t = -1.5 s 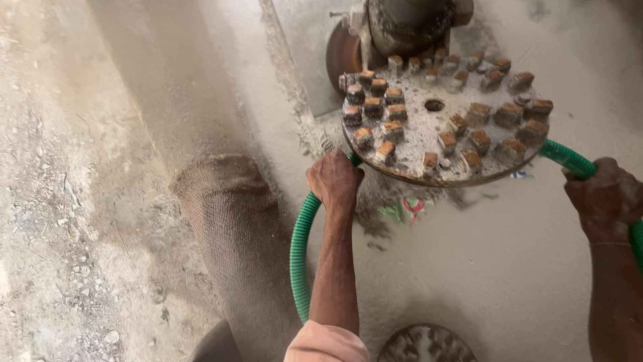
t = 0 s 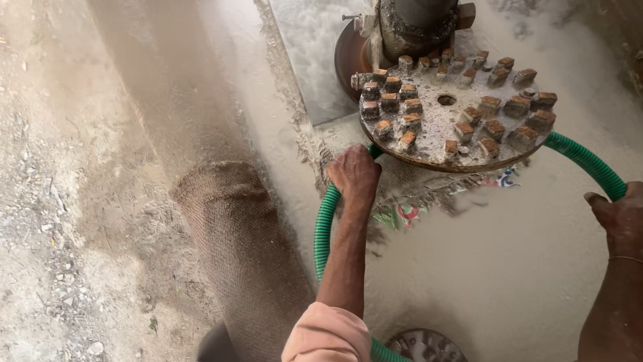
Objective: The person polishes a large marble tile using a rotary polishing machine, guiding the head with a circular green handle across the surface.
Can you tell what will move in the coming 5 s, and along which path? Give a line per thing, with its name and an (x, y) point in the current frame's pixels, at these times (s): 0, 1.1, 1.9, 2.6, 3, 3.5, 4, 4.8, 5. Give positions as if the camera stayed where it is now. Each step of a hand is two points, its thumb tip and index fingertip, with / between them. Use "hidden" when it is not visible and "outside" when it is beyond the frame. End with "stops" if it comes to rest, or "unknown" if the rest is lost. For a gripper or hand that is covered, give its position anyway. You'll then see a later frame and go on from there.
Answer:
rotary polishing machine with green ring handle: (446, 109) (439, 121) (437, 122) (435, 129) (444, 134) (461, 118) (464, 112) (463, 131) (462, 134)
left hand: (367, 164)/(360, 168) (350, 164)/(347, 166) (346, 157)/(340, 164) (348, 162)/(343, 171) (363, 172)/(357, 171) (386, 176)/(375, 168) (392, 178)/(380, 172) (374, 189)/(372, 181) (373, 190)/(371, 182)
right hand: (587, 193)/(616, 201) (586, 224)/(598, 245) (574, 243)/(583, 256) (574, 245)/(588, 256) (589, 245)/(603, 256) (622, 220)/outside (622, 297)/(642, 305) (625, 345)/(642, 353) (618, 352)/(630, 361)

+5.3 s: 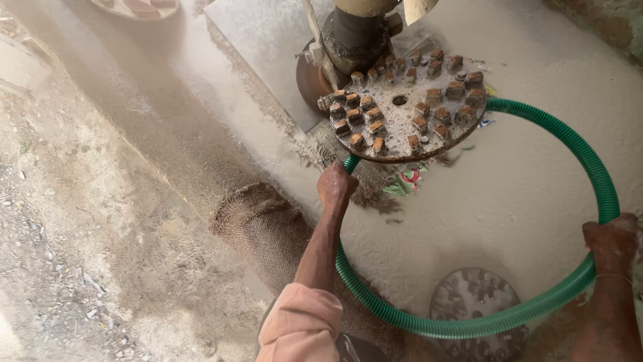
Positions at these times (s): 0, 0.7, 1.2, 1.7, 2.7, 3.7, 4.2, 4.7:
rotary polishing machine with green ring handle: (400, 108) (406, 91) (401, 95) (390, 107) (386, 115) (398, 107) (401, 96) (392, 96)
left hand: (346, 181)/(342, 174) (359, 170)/(354, 165) (352, 175)/(348, 168) (337, 180)/(334, 172) (326, 181)/(323, 171) (349, 182)/(346, 177) (362, 178)/(357, 173) (349, 176)/(344, 170)
right hand: (592, 229)/(596, 238) (607, 199)/(607, 209) (598, 201)/(603, 210) (577, 233)/(602, 233) (552, 256)/(577, 258) (583, 219)/(593, 223) unknown

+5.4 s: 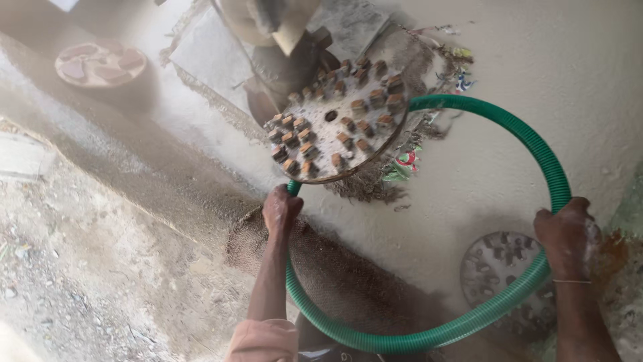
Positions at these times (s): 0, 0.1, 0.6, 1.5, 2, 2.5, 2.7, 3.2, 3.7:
rotary polishing machine with green ring handle: (332, 122) (330, 125) (329, 126) (326, 132) (323, 119) (321, 119) (319, 118) (317, 129) (322, 134)
left hand: (290, 203)/(289, 196) (287, 204)/(286, 197) (287, 201)/(282, 195) (278, 202)/(276, 197) (274, 192)/(276, 189) (275, 189)/(274, 183) (273, 189)/(271, 185) (262, 195)/(263, 195) (275, 197)/(270, 207)
right hand: (546, 215)/(573, 215) (541, 219)/(569, 220) (526, 203)/(554, 206) (478, 138)/(486, 138) (470, 118)/(482, 120) (463, 114)/(475, 119) (462, 120)/(474, 120) (460, 135)/(471, 137) (462, 150)/(474, 150)

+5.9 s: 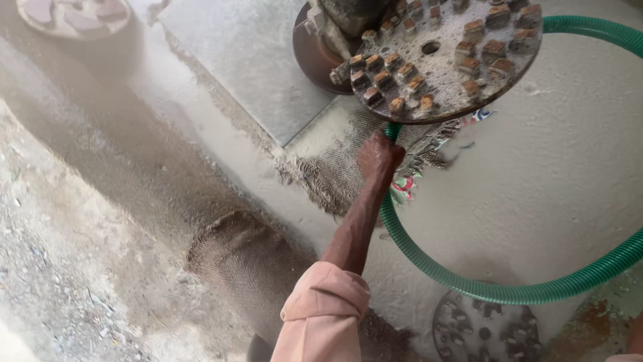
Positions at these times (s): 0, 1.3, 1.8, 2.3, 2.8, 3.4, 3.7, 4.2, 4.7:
rotary polishing machine with green ring handle: (431, 56) (367, 114) (335, 91) (322, 61) (313, 54) (311, 81) (328, 110) (330, 116) (359, 111)
left hand: (390, 153)/(385, 146) (297, 177)/(295, 175) (266, 156)/(264, 158) (250, 137)/(244, 137) (236, 119)/(233, 131) (236, 143)/(230, 157) (249, 175)/(250, 182) (255, 171)/(252, 186) (290, 174)/(291, 181)
right hand: (615, 184)/(629, 185) (520, 150)/(532, 153) (492, 119)/(505, 124) (486, 101)/(500, 102) (477, 101)/(492, 102) (463, 134)/(479, 137) (479, 155)/(491, 153) (486, 156)/(502, 154) (392, 330)/(367, 253)

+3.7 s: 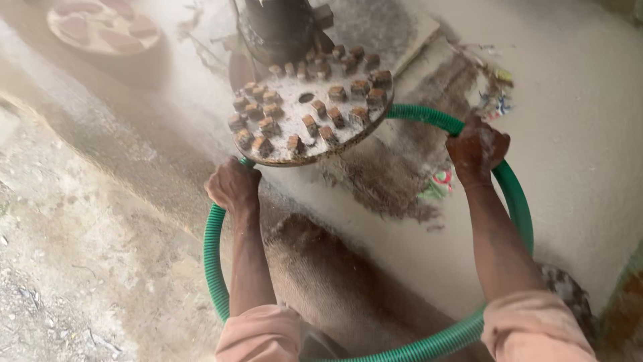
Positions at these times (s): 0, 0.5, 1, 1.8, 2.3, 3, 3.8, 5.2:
rotary polishing machine with green ring handle: (306, 105) (309, 110) (337, 103) (332, 106) (300, 110) (297, 112) (333, 119) (335, 85)
left hand: (241, 171)/(242, 177) (247, 168)/(245, 181) (279, 167)/(280, 174) (274, 169)/(275, 175) (241, 168)/(241, 180) (233, 178)/(237, 189) (271, 184)/(276, 198) (294, 162)/(291, 170)
right hand: (454, 132)/(464, 129) (461, 133)/(476, 129) (363, 285)/(339, 221) (331, 361)/(315, 323) (428, 140)/(454, 116) (447, 121)/(450, 129) (502, 110)/(497, 114) (483, 64)/(494, 61)

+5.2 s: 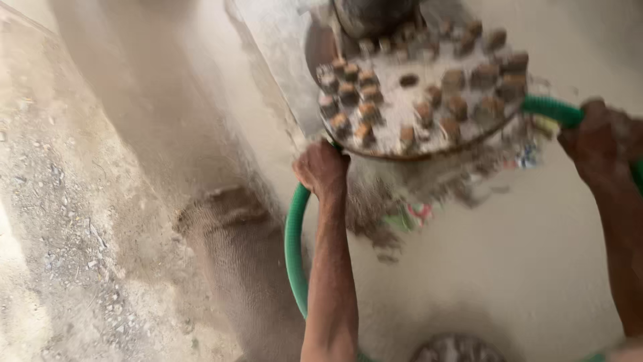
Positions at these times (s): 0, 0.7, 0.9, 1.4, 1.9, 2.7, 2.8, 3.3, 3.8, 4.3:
rotary polishing machine with green ring handle: (409, 89) (414, 102) (413, 103) (412, 97) (415, 98) (418, 99) (418, 100) (416, 100) (418, 92) (414, 99)
left hand: (335, 152)/(329, 159) (337, 161)/(330, 167) (335, 160)/(331, 168) (343, 163)/(332, 171) (339, 160)/(334, 166) (347, 165)/(337, 168) (345, 165)/(337, 166) (342, 163)/(334, 169) (349, 163)/(337, 166) (337, 161)/(334, 171)
right hand: (577, 128)/(591, 129) (564, 144)/(585, 139) (566, 144)/(583, 144) (566, 137)/(585, 136) (569, 131)/(588, 132) (569, 134)/(586, 136) (569, 138)/(587, 141) (569, 139)/(584, 145) (567, 126)/(587, 131) (570, 135)/(587, 142)

